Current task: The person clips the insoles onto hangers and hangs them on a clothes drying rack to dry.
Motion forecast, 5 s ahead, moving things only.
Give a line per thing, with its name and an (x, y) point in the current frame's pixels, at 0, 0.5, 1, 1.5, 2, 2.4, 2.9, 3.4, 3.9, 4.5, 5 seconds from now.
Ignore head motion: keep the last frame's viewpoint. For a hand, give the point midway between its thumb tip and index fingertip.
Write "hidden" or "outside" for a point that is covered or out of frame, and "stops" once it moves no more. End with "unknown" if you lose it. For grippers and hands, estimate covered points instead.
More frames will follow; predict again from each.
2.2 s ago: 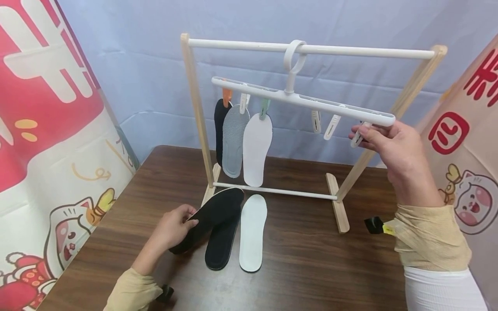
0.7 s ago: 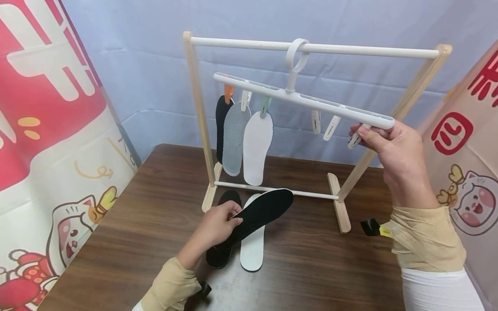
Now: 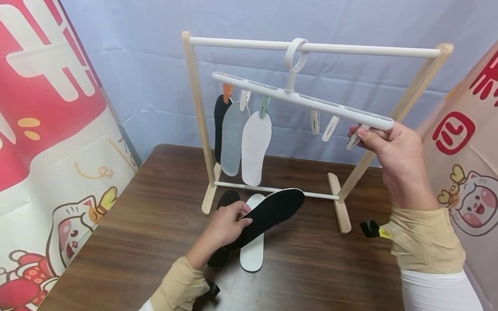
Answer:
black insole: (266, 216) (273, 216) (277, 215) (284, 211) (290, 206) (296, 203) (303, 198) (309, 193) (313, 190) stops
left hand: (257, 217) (262, 216) (267, 215) (273, 212) (278, 207) (282, 206) (288, 201) (294, 197) (297, 196) stops

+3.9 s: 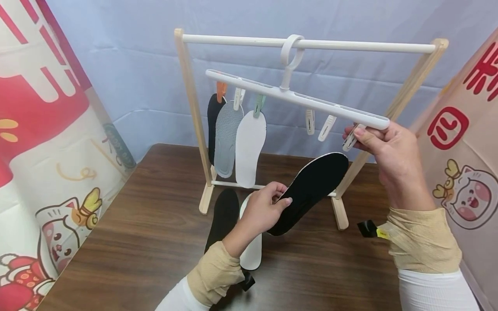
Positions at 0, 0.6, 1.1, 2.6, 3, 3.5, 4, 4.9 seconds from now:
black insole: (310, 189) (312, 188) (311, 187) (320, 181) (320, 182) (322, 182) stops
left hand: (294, 196) (296, 195) (295, 194) (304, 190) (305, 190) (307, 191) (308, 194) (300, 197)

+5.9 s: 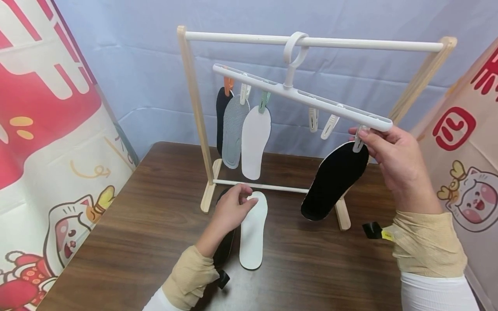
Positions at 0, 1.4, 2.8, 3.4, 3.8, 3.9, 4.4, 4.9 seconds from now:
black insole: (335, 179) (337, 180) (343, 176) (348, 171) (345, 167) stops
left hand: (260, 195) (229, 202) (222, 219) (224, 224) stops
right hand: (361, 130) (361, 128) (367, 128) (371, 134) (369, 143) (369, 144) (369, 156) (368, 171)

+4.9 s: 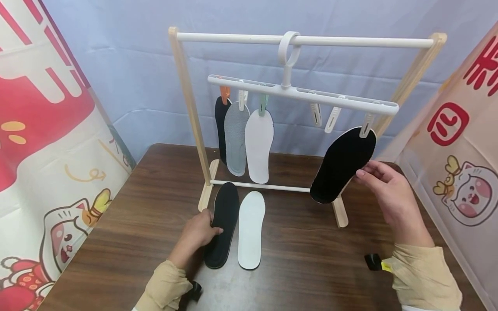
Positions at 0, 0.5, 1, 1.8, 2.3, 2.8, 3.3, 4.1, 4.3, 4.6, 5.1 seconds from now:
black insole: (222, 225) (222, 225) (222, 225) (222, 225) (224, 225) (227, 225) (231, 226) (239, 223) (242, 223) (244, 222) (247, 220)
left hand: (222, 226) (224, 225) (225, 224) (225, 223) (226, 222) (229, 222) (232, 223) (241, 220) (243, 221) (245, 219) (246, 219)
right hand: (363, 168) (359, 181) (353, 193) (344, 191) (345, 185) (341, 178) (339, 170) (336, 154) (336, 151) (336, 148) (337, 142)

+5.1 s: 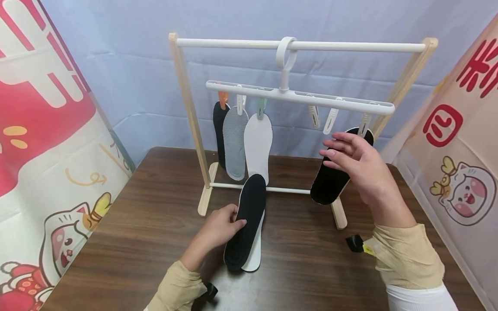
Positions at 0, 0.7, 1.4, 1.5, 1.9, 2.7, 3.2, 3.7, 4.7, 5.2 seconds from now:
black insole: (247, 221) (252, 220) (254, 221) (255, 221) (256, 222) (258, 225) (259, 225) (263, 223) (274, 214) (278, 211)
left hand: (246, 220) (250, 220) (253, 221) (254, 221) (254, 222) (256, 224) (257, 224) (261, 222) (274, 215) (276, 213)
right hand: (334, 143) (336, 135) (338, 127) (338, 125) (336, 119) (336, 110) (337, 105) (332, 104) (329, 108) (325, 113)

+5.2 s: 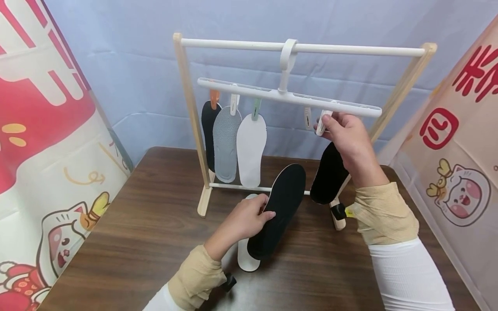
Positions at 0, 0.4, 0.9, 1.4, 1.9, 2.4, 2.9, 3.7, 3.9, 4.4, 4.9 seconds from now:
black insole: (278, 211) (285, 205) (291, 202) (297, 200) (302, 196) (305, 192) (307, 189) (310, 186) stops
left hand: (276, 213) (283, 209) (288, 206) (294, 204) (298, 202) (302, 197) (305, 193) (307, 190) stops

